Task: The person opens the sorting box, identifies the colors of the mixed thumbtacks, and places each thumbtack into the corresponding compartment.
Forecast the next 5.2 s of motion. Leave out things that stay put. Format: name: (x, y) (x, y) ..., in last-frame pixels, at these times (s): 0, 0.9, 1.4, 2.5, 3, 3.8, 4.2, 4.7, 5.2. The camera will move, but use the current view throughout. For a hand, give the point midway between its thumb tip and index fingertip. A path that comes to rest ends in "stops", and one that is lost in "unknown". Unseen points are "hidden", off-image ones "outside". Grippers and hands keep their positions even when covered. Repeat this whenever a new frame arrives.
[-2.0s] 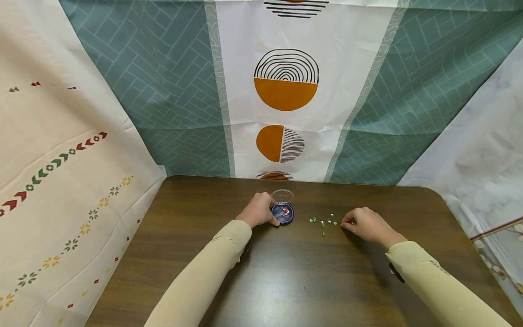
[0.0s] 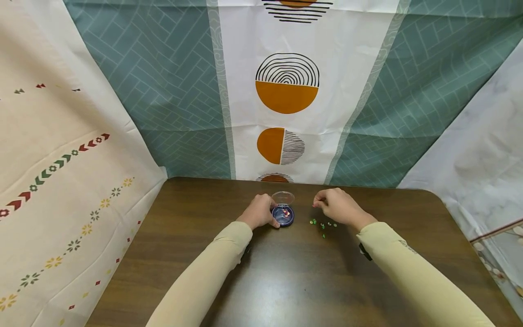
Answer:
red thumbtack: (313, 206) (290, 209) (287, 211) stops
white thumbtack: (332, 217) (332, 217) (332, 217) (332, 217) (332, 217) (332, 217) (334, 218) (327, 213) (318, 211)
right hand: (313, 207) (288, 209) (285, 210) (316, 198) (332, 211) (332, 217) (334, 217) (327, 213) (317, 210)

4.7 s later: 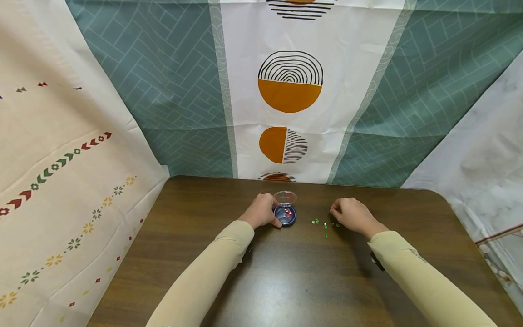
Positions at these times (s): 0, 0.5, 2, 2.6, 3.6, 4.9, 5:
white thumbtack: (330, 213) (321, 211) (280, 206) (280, 209) (279, 213) stops
right hand: (330, 213) (320, 211) (280, 209) (279, 210) (308, 202) (332, 226) (332, 226)

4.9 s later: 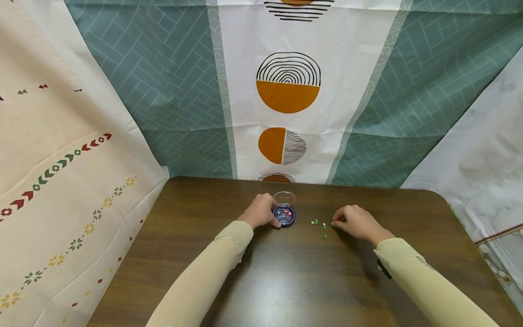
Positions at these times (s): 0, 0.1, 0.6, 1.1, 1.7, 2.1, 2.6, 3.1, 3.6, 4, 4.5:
white thumbtack: (331, 224) (331, 224) (332, 224) (331, 224) (330, 223) (327, 217) (318, 211) (303, 207) (290, 208) (281, 207) (279, 208)
right hand: (331, 226) (331, 226) (332, 225) (330, 226) (330, 224) (327, 217) (316, 210) (301, 206) (288, 209) (280, 210) (277, 208)

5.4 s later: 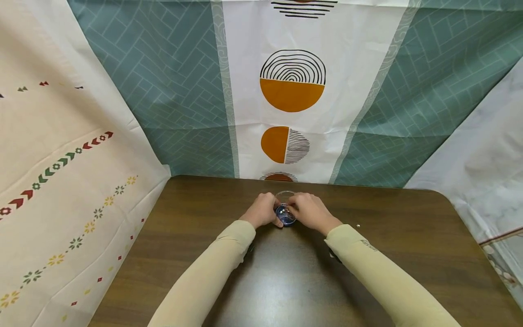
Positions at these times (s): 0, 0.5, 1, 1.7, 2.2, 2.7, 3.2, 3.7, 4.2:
white thumbtack: (358, 225) (358, 225) (358, 225) (357, 226) (357, 228) (357, 228) (354, 224) (339, 218) (321, 211)
right hand: (286, 208) (317, 198) (353, 215) (357, 226) (355, 229) (356, 230) (353, 224) (338, 219) (319, 212)

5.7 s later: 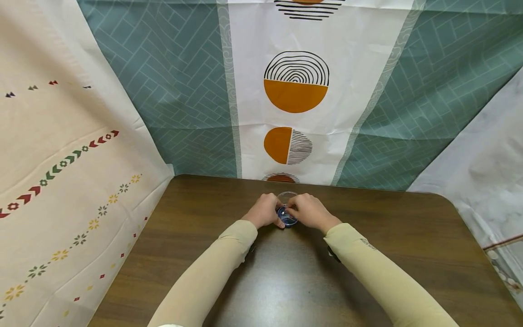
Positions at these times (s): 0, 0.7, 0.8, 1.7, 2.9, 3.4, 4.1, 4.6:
white thumbtack: hidden hidden hidden hidden (328, 224) (328, 221) (317, 214) (303, 203)
right hand: (284, 211) (281, 211) (281, 211) (291, 205) (329, 227) (329, 224) (317, 216) (301, 202)

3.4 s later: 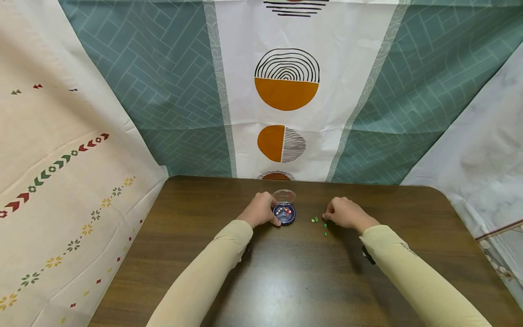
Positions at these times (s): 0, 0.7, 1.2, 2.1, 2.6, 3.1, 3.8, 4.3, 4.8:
white thumbtack: (323, 218) (312, 211) (298, 201) (280, 204) (277, 205) stops
right hand: (324, 221) (312, 213) (296, 200) (279, 206) (278, 206) (280, 204) (316, 204) (316, 220) (316, 219)

